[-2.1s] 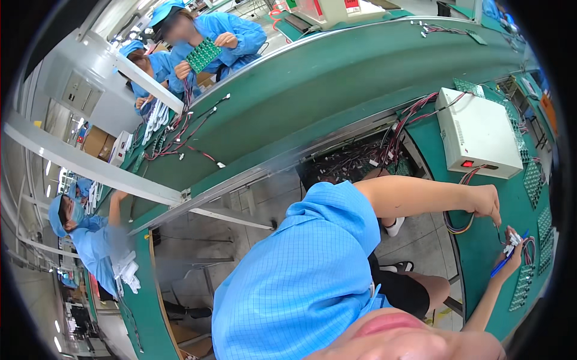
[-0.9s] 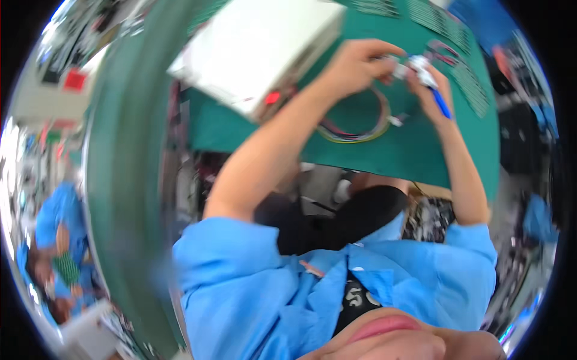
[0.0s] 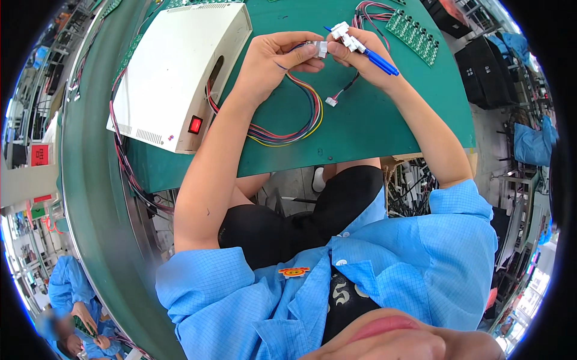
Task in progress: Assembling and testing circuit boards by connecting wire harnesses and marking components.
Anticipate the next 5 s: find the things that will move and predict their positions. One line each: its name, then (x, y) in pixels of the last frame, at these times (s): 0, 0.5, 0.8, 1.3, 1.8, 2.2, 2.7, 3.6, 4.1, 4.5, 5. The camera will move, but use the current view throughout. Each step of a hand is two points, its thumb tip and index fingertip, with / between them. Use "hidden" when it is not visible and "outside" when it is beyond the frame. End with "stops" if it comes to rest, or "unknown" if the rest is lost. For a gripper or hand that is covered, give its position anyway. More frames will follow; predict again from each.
blue marker pen: (370, 55) (367, 56) (361, 59) (333, 95) (321, 136) (319, 137) (324, 133) (377, 54) (349, 80) (346, 82) (356, 72)
green circuit board: (413, 37) (413, 37) (413, 37) (413, 37) (402, 46) (398, 44) (398, 46) (402, 39) stops
red and black wire harness with white connectors: (361, 34) (361, 32) (360, 33) (359, 50) (339, 74) (337, 74) (336, 79) (354, 29) (342, 42) (344, 45) (343, 39)
multicolored test cable with connector: (299, 133) (298, 135) (297, 135) (282, 157) (279, 167) (280, 176) (276, 164) (286, 135) (283, 137) (287, 142) (286, 140)
left hand: (313, 46)/(320, 38) (312, 45)/(318, 38) (313, 48)/(316, 39) (288, 31)/(286, 26) (381, 55)/(393, 20) (379, 59)/(388, 23) (377, 57)/(393, 21) (322, 86)/(306, 79) (310, 50)/(310, 46) (313, 62)/(320, 53) (300, 45)/(312, 46)
right hand: (328, 45)/(329, 48) (326, 46)/(328, 47) (322, 47)/(326, 46) (302, 97)/(300, 87) (309, 152)/(295, 140) (310, 153)/(301, 141) (310, 149)/(298, 141) (339, 35)/(332, 35) (312, 70)/(314, 66) (311, 79)/(309, 68) (324, 57)/(323, 54)

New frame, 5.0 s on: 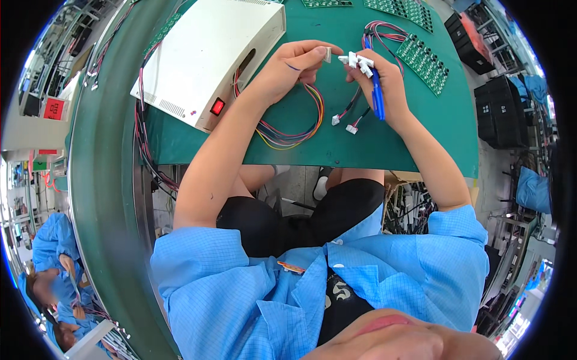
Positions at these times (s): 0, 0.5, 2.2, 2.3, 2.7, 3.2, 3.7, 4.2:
blue marker pen: (375, 86) (384, 78) (349, 118) (349, 117) (348, 116) (361, 109) (373, 91) (363, 92)
red and black wire harness with white connectors: (368, 54) (369, 55) (371, 79) (370, 80) (368, 76) (376, 78) (358, 53) (354, 50)
multicolored test cable with connector: (299, 138) (302, 138) (305, 141) (304, 143) (301, 142) (312, 142) (300, 142) (288, 144)
left hand: (328, 52)/(339, 56) (329, 57)/(338, 59) (405, 80)/(419, 49) (403, 80)/(417, 48) (401, 84)/(412, 50) (410, 77)/(429, 40) (333, 86)/(327, 75) (336, 71)/(324, 79)
right hand: (347, 67)/(348, 64) (345, 68)/(351, 76) (328, 114)/(314, 96) (328, 116)/(314, 98) (329, 115)/(306, 97) (327, 111)/(319, 94) (336, 81)/(339, 84) (335, 74)/(334, 73)

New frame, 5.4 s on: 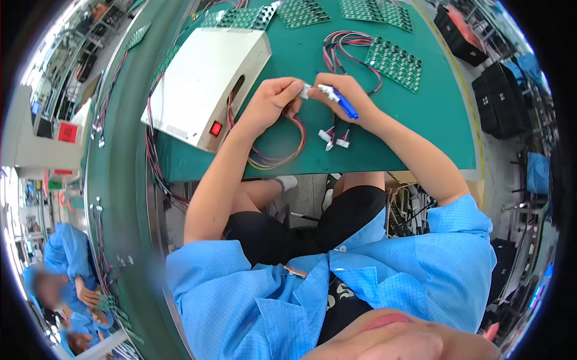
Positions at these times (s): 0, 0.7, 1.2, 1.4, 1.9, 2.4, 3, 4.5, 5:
blue marker pen: (341, 100) (327, 126) (322, 127) (322, 126) (333, 118) (360, 84) (359, 88) (362, 86) (362, 83)
red and black wire harness with white connectors: (335, 67) (340, 85) (333, 86) (331, 85) (333, 81) (336, 54) (338, 58) (334, 68) (334, 69)
multicolored test cable with connector: (283, 158) (290, 159) (281, 164) (281, 163) (286, 161) (314, 127) (307, 143) (295, 148) (296, 147)
left hand: (304, 82)/(309, 95) (362, 67)/(376, 33) (362, 70)/(360, 39) (362, 70)/(361, 39) (365, 63)/(373, 23) (329, 77)/(324, 70) (328, 77)/(323, 82) (312, 70)/(321, 68) (316, 75)/(322, 67)
right hand: (310, 92)/(321, 94) (308, 127)/(304, 118) (310, 129)/(302, 117) (314, 131)/(301, 116) (315, 120)/(307, 112) (334, 69)/(331, 71) (340, 73)/(335, 62) (327, 75)/(331, 83) (328, 76)/(332, 83)

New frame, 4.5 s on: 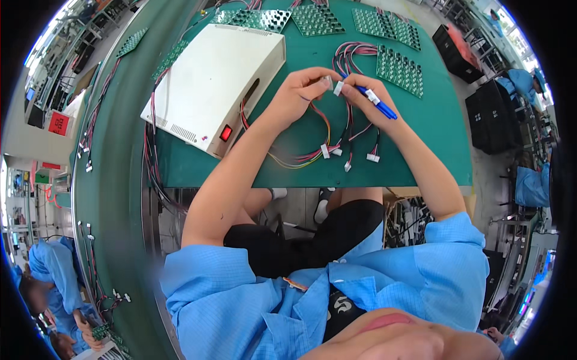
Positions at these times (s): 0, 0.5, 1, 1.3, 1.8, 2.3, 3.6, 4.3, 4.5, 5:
blue marker pen: (375, 101) (375, 98) (359, 109) (339, 124) (333, 133) (338, 135) (379, 103) (333, 106) (334, 101) (345, 94)
green circuit board: (399, 71) (399, 71) (399, 71) (399, 71) (399, 74) (387, 77) stops
red and black wire harness with white connectors: (350, 81) (349, 82) (353, 77) (354, 86) (358, 96) (352, 96) (344, 82) (337, 83) (335, 84) (336, 92)
multicolored test cable with connector: (305, 158) (306, 157) (300, 163) (291, 163) (303, 155) (299, 163) (312, 143) (299, 165) (298, 160) (300, 160)
left hand: (330, 81)/(337, 79) (332, 86)/(339, 79) (329, 98)/(333, 93) (344, 67)/(342, 56) (403, 91)/(416, 62) (392, 96)/(404, 67) (337, 103)/(328, 95) (325, 90)/(315, 103) (317, 81)/(313, 92) (308, 80)/(317, 86)
right hand: (343, 88)/(345, 96) (343, 89)/(345, 95) (334, 100)/(336, 100) (323, 115)/(323, 112) (319, 124)/(314, 117) (322, 131)/(321, 126) (352, 86)/(347, 88) (329, 98)/(325, 84) (323, 94)/(321, 82) (323, 89)/(327, 95)

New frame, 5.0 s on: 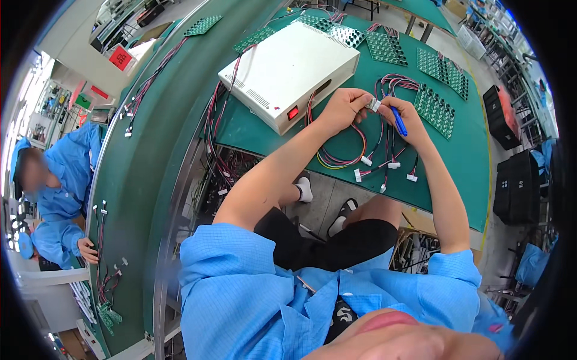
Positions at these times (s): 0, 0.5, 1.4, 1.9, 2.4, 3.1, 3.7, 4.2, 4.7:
blue marker pen: (396, 116) (398, 117) (400, 115) (459, 109) (459, 128) (456, 119) (448, 111) (438, 114) (447, 118)
red and black wire harness with white connectors: (389, 112) (388, 119) (395, 114) (393, 126) (393, 126) (392, 121) (393, 128) (389, 132) (389, 133)
multicolored test cable with connector: (343, 162) (343, 162) (352, 156) (341, 163) (341, 163) (340, 163) (330, 170) (350, 167) (350, 167)
left hand: (369, 96)/(374, 104) (373, 100)/(376, 109) (379, 104)/(376, 108) (378, 119)/(372, 117) (376, 115)/(370, 115) (375, 114)/(372, 113) (378, 114)/(366, 129) (404, 109)/(410, 104) (406, 108)/(411, 103)
right hand: (379, 106)/(381, 113) (380, 111)/(384, 118) (389, 103)/(392, 107) (452, 95)/(451, 90) (458, 121)/(459, 119) (451, 109)/(451, 104) (438, 99)/(429, 99) (419, 108)/(422, 111) (430, 109)/(431, 117)

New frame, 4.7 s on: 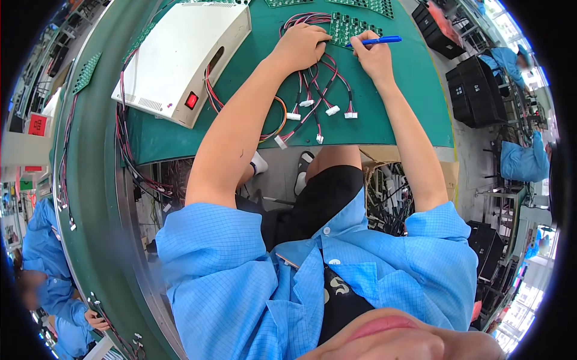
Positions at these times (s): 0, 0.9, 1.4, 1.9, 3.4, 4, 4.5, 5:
blue marker pen: (375, 40) (394, 44) (406, 55) (412, 58) (413, 53) (413, 60) (421, 70) outside
green circuit board: (354, 31) (356, 34) (357, 36) (358, 35) hidden (95, 211) (100, 233) hidden
red and black wire harness with white connectors: (314, 76) (314, 76) (316, 75) (316, 75) (48, 269) (106, 259) (115, 286) hidden
green circuit board with wire harness: (87, 72) (87, 72) (87, 72) (87, 72) (87, 72) (87, 72) (86, 93) hidden
right hand: (352, 37)/(356, 44) (374, 41)/(377, 50) (385, 47)/(386, 54) (390, 51)/(392, 58) (397, 40)/(393, 43) (395, 48)/(393, 51) (405, 56)/(404, 59) outside

